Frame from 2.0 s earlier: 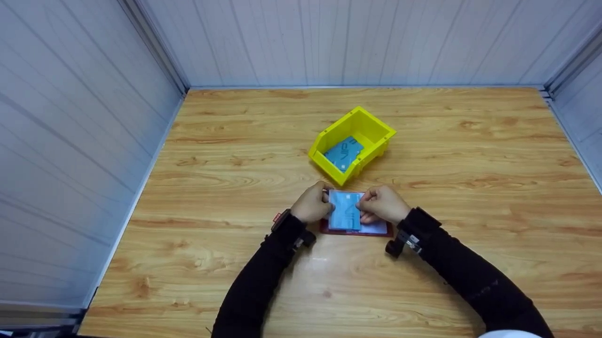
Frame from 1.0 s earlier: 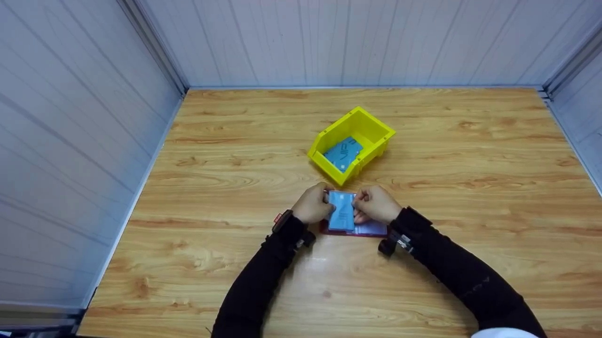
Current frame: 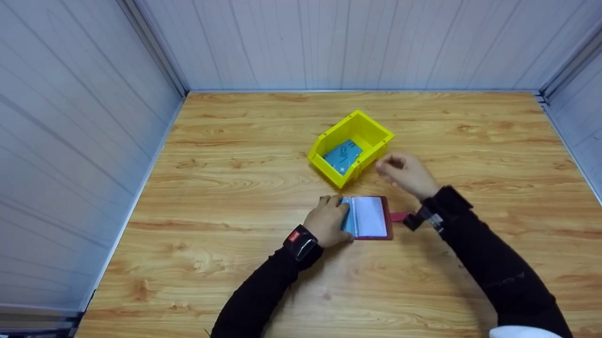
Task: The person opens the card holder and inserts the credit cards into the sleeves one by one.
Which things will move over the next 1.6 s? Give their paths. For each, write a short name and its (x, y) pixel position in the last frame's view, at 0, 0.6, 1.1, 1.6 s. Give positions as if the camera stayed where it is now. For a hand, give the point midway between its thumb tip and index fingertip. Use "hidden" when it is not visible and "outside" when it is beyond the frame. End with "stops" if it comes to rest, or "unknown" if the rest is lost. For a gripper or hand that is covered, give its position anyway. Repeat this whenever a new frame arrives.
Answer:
right hand: (371, 165) (331, 124) (331, 136) (334, 142)

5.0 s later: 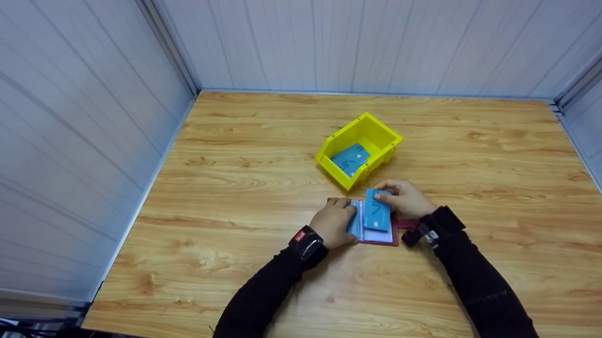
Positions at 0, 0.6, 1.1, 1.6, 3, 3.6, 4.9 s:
blue credit card: (377, 210) (378, 213) (377, 214) (371, 211) (354, 214) (356, 215) (360, 220)
left hand: (354, 223) (361, 203) (372, 199) (367, 198) (351, 200) (352, 201) (357, 207)
right hand: (370, 193) (371, 196) (371, 197) (373, 195) (377, 218) stops

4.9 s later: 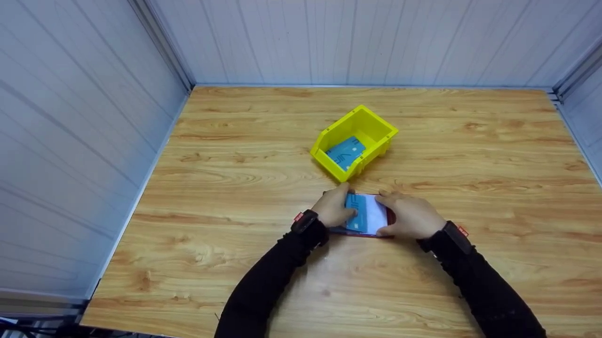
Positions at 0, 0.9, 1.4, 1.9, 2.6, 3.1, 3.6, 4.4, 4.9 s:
blue credit card: (356, 213) (364, 215) (369, 215) stops
left hand: (353, 201) (355, 204) (362, 200) (361, 200) (357, 199) (351, 212) stops
right hand: (373, 213) (372, 214) (372, 212) (372, 212) (373, 213) (373, 212) (376, 180) (336, 140) (331, 149)

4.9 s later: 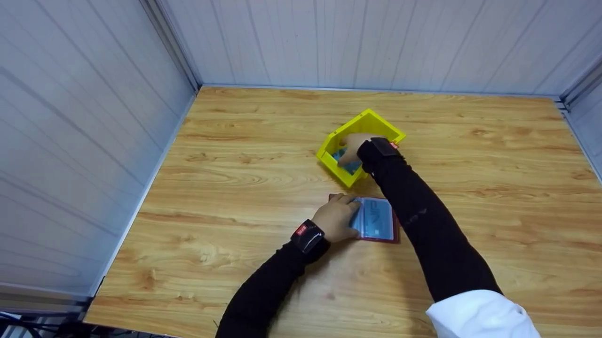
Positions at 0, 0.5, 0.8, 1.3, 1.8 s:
blue credit card: (347, 161) (341, 157) (340, 158) (341, 157) (348, 147)
right hand: (338, 152) (345, 163) (347, 160) (349, 157) (351, 144)

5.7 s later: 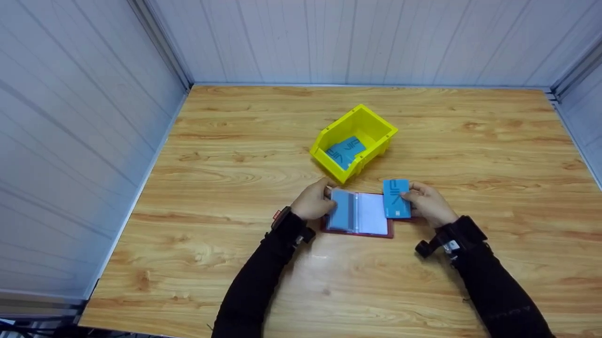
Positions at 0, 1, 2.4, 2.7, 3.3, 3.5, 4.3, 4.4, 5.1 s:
blue credit card: (397, 199) (362, 211) (343, 211) (342, 211) (346, 217) stops
left hand: (333, 193) (330, 195) (331, 196) (331, 196) (331, 198) (342, 201) (353, 216) (353, 216) unknown
right hand: (397, 192) (367, 203) (352, 203) (350, 203) (362, 200) (364, 200) (346, 142) (340, 134) (336, 142)

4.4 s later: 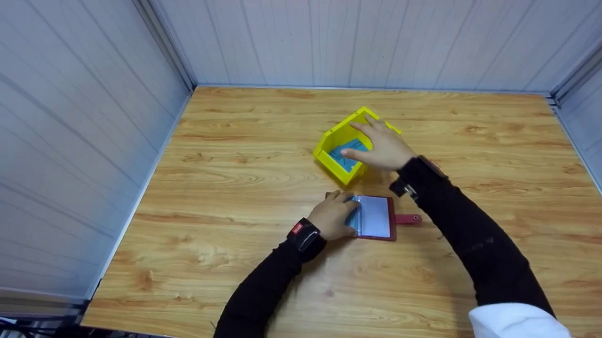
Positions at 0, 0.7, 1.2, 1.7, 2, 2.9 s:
right hand: (345, 136) (339, 144) (347, 162) stops

